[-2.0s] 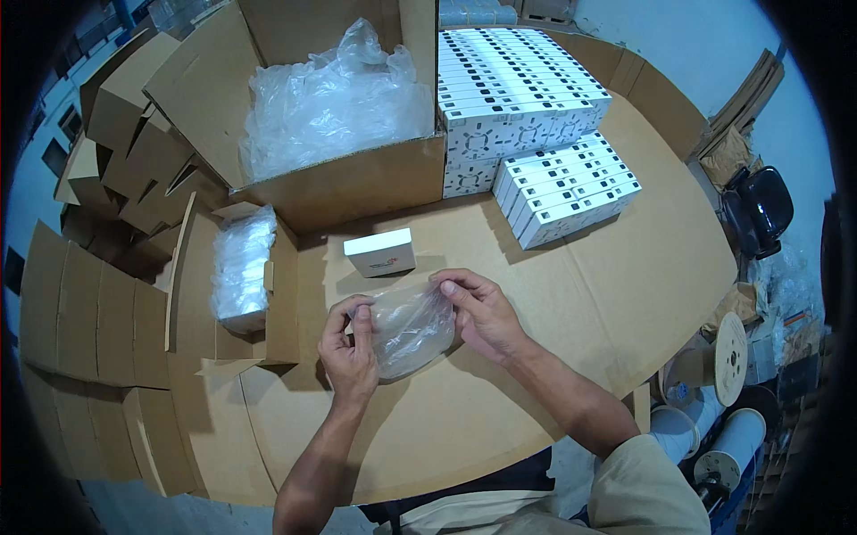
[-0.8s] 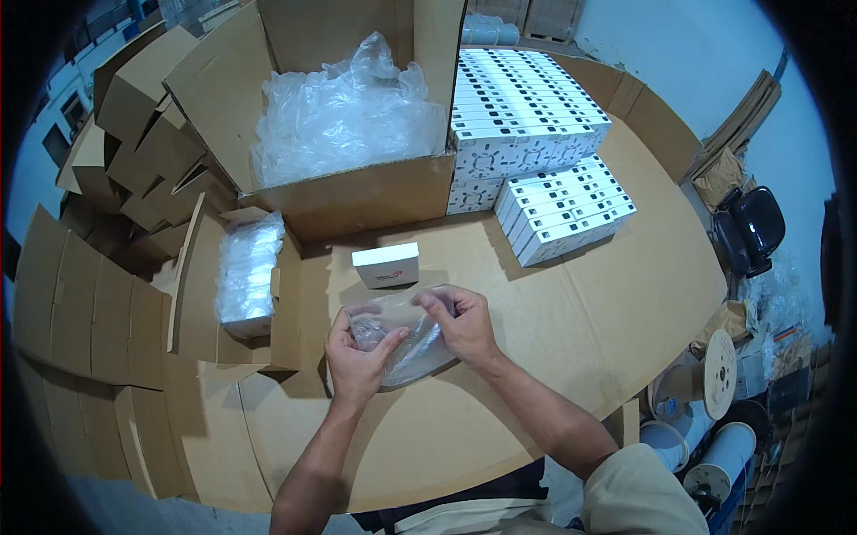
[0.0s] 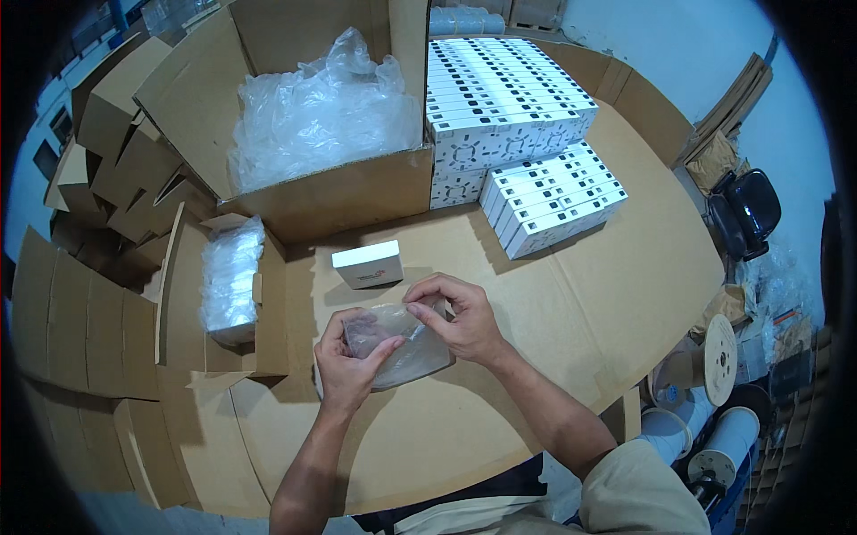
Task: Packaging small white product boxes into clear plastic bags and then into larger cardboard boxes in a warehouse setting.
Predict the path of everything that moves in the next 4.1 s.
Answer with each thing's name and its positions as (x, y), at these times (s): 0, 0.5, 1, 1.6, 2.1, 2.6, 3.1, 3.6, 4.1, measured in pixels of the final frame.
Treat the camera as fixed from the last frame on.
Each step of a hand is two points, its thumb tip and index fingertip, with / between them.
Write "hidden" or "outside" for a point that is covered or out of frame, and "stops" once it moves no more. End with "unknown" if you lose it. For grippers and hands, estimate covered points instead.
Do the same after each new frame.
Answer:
clear plastic bag: (399, 344) (405, 343) (395, 343) (387, 342) (384, 344) (389, 326) (379, 318) stops
small white product box: (368, 265) (368, 265) (368, 265) (368, 265) (368, 265) (368, 265) (373, 263) (401, 230) (391, 236)
left hand: (402, 340)/(370, 316) (410, 350)/(393, 324) (398, 343)/(383, 316) (402, 346)/(385, 320) (402, 355)/(387, 332) (398, 355)/(381, 334) (390, 349)/(373, 325) stops
right hand: (413, 310)/(410, 299) (410, 313)/(409, 303) (419, 325)/(418, 316) (401, 331)/(398, 316) (386, 328)/(384, 315) (428, 244)/(416, 220) (398, 270)/(389, 237) (430, 244)/(442, 217) (426, 249)/(435, 236)

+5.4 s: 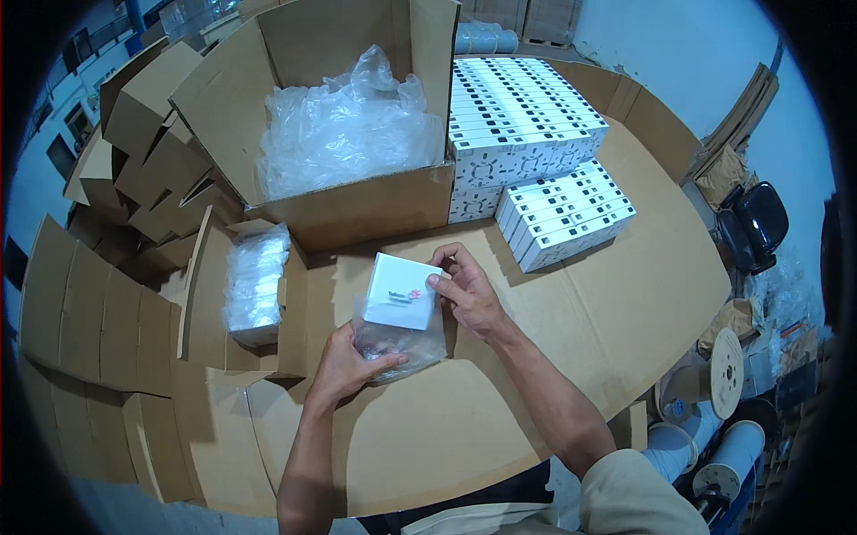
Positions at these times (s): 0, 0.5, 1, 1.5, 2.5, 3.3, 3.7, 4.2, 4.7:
clear plastic bag: (400, 334) (399, 334) (387, 328) (394, 331) (381, 304) (387, 312) stops
small white product box: (402, 292) (401, 309) (386, 316) (393, 330) (383, 311) (389, 316) stops
left hand: (406, 360)/(392, 330) (385, 325)/(383, 321) (371, 312)/(370, 309) (348, 305)/(369, 302) (319, 289)/(344, 278) (369, 305)/(371, 298) (364, 301)/(360, 302) (361, 294)/(350, 291) (365, 300)/(351, 292)
right hand: (431, 278)/(433, 264) (421, 282)/(423, 277) (408, 300)/(402, 281) (412, 299)/(408, 298) (393, 318)/(390, 288) (413, 296)/(408, 293) (412, 292)/(424, 294) (428, 298)/(420, 274) (411, 314)/(400, 291)

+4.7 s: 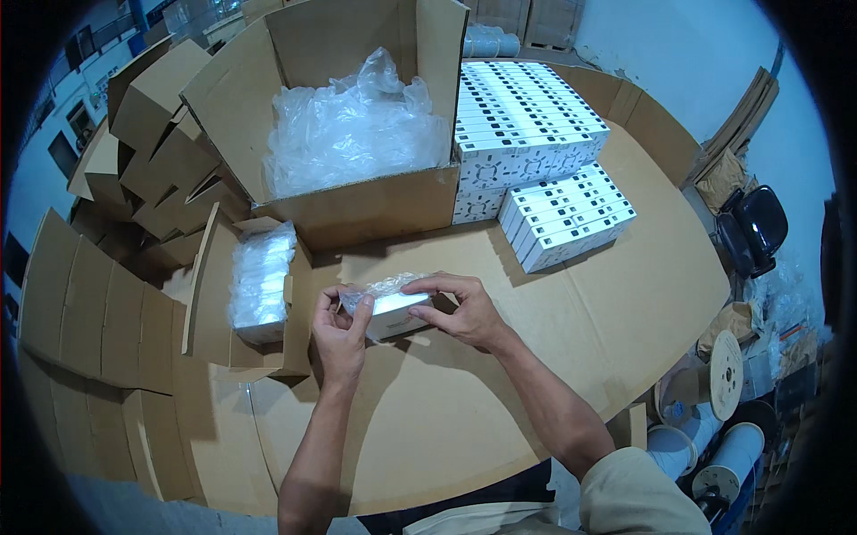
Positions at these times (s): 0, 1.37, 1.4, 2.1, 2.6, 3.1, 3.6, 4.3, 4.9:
clear plastic bag: (392, 308) (394, 313) (394, 313) (375, 281) (260, 302) (249, 330) (259, 336) stops
small white product box: (395, 314) (394, 313) (394, 313) (378, 281) (264, 302) (251, 330) (260, 337) stops
left hand: (370, 298)/(356, 291) (387, 316)/(371, 294) (387, 317)/(370, 293) (381, 384)/(349, 346) (379, 432)/(354, 400) (376, 432)/(355, 403) (376, 434)/(354, 403) (365, 430)/(352, 397) (390, 316)/(386, 287)
right hand: (415, 312)/(405, 290) (415, 311)/(414, 288) (416, 311)/(415, 288) (419, 287)/(410, 265) (310, 314)/(310, 289) (298, 332)/(278, 322) (290, 337)/(281, 327) (392, 344)/(368, 296) (558, 276)/(563, 240)

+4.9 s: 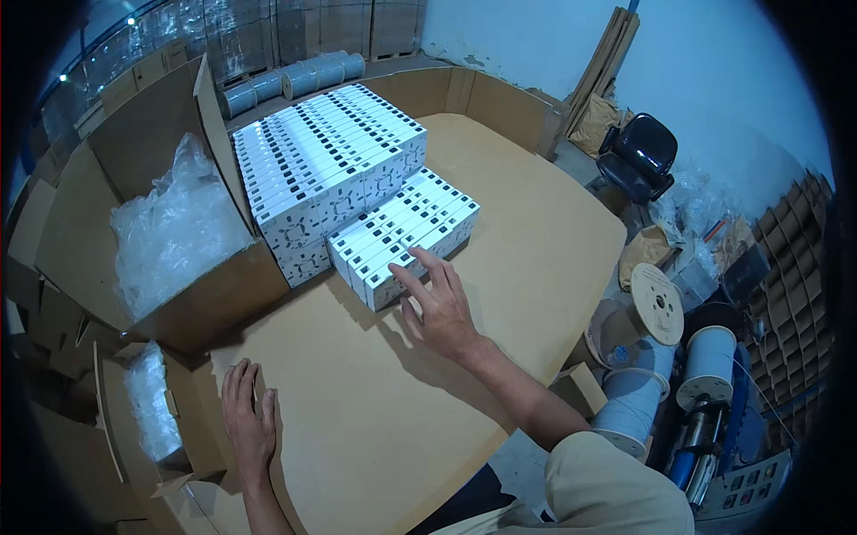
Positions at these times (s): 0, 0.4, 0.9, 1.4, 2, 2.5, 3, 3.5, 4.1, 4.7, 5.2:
small white product box: (398, 282) (397, 281) (394, 301) (334, 341) (253, 368) stops
clear plastic bag: (188, 160) (188, 160) (188, 160) (188, 160) (188, 160) (188, 160) (188, 160) (188, 160) (188, 160) (187, 154) (137, 149)
left hand: (268, 395)/(254, 369) (264, 401)/(253, 375) (266, 401)/(253, 376) (263, 391)/(252, 369) (234, 379)/(241, 368) (251, 382)/(229, 358) (257, 385)/(240, 365) (237, 395)/(199, 360) (181, 199)/(173, 194) (181, 163)/(172, 169) (123, 157)/(125, 162)
right hand: (409, 303)/(396, 268) (409, 306)/(395, 274) (418, 310)/(404, 293) (358, 345)/(338, 328) (282, 379)/(261, 365) (284, 362)/(277, 331) (293, 362)/(283, 336) (320, 375)/(303, 348) (326, 387)/(313, 355) (326, 393)/(311, 361) (326, 384)/(310, 355)

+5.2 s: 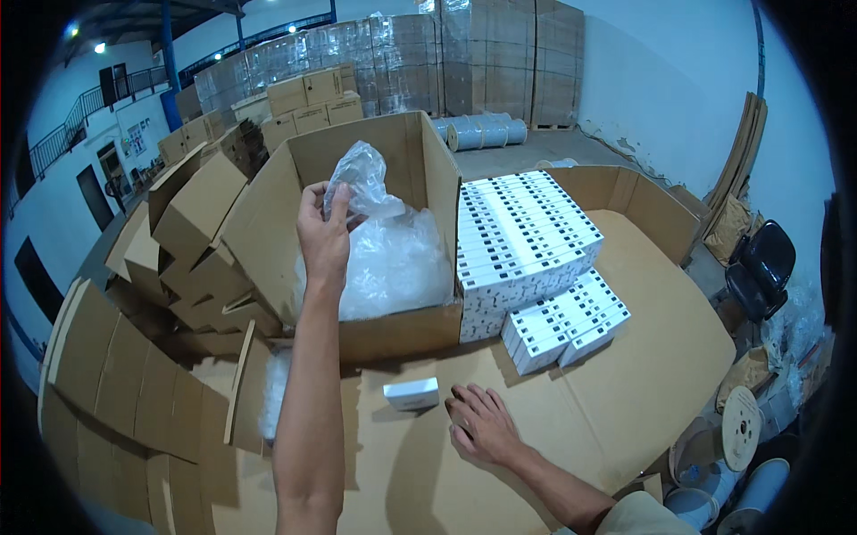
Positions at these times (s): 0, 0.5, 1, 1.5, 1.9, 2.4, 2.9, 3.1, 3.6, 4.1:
clear plastic bag: (362, 183) (413, 418) (427, 442) (427, 442) (427, 452) (429, 430) (422, 447) (422, 450) (439, 435) (448, 432)
left hand: (345, 185)/(342, 187) (391, 406)/(385, 403) (406, 425)/(406, 427) (400, 422)/(398, 425) (392, 423)/(384, 421) (400, 431)/(402, 423) (379, 425)/(386, 425) (374, 427)/(378, 427) (419, 434)/(418, 438) (407, 433)/(406, 439)
right hand: (457, 430)/(454, 402) (466, 414)/(453, 412) (452, 423)/(448, 428) (439, 434)/(443, 424) (435, 449)/(438, 426) (458, 417)/(460, 414) (448, 453)/(441, 437) (453, 465)/(440, 446) (466, 408)/(458, 416) (485, 397)/(481, 400)

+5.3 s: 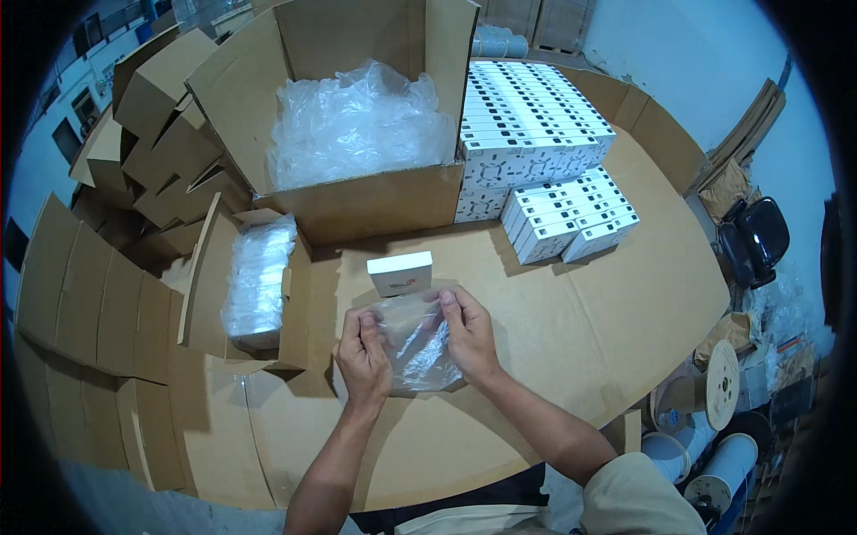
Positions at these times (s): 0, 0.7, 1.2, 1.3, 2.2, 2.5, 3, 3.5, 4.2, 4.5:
clear plastic bag: (414, 342) (417, 347) (413, 341) (413, 342) (411, 341) (409, 342) (402, 334) (404, 334) (405, 326) (404, 323)
left hand: (369, 313)/(378, 318) (414, 330)/(376, 304) (423, 351)/(414, 335) (421, 348)/(411, 332) (414, 340)/(405, 336) (415, 342)/(406, 333) (420, 363)/(408, 342) (417, 363)/(403, 339) (414, 356)/(397, 330) (413, 356)/(397, 333)
right hand: (437, 295)/(424, 303) (453, 285)/(454, 270) (432, 309)/(428, 298) (432, 306)/(428, 296) (430, 312)/(433, 303) (435, 323)/(437, 316) (419, 327)/(425, 315) (406, 328)/(406, 314) (433, 274)/(428, 247) (437, 276)/(431, 249)

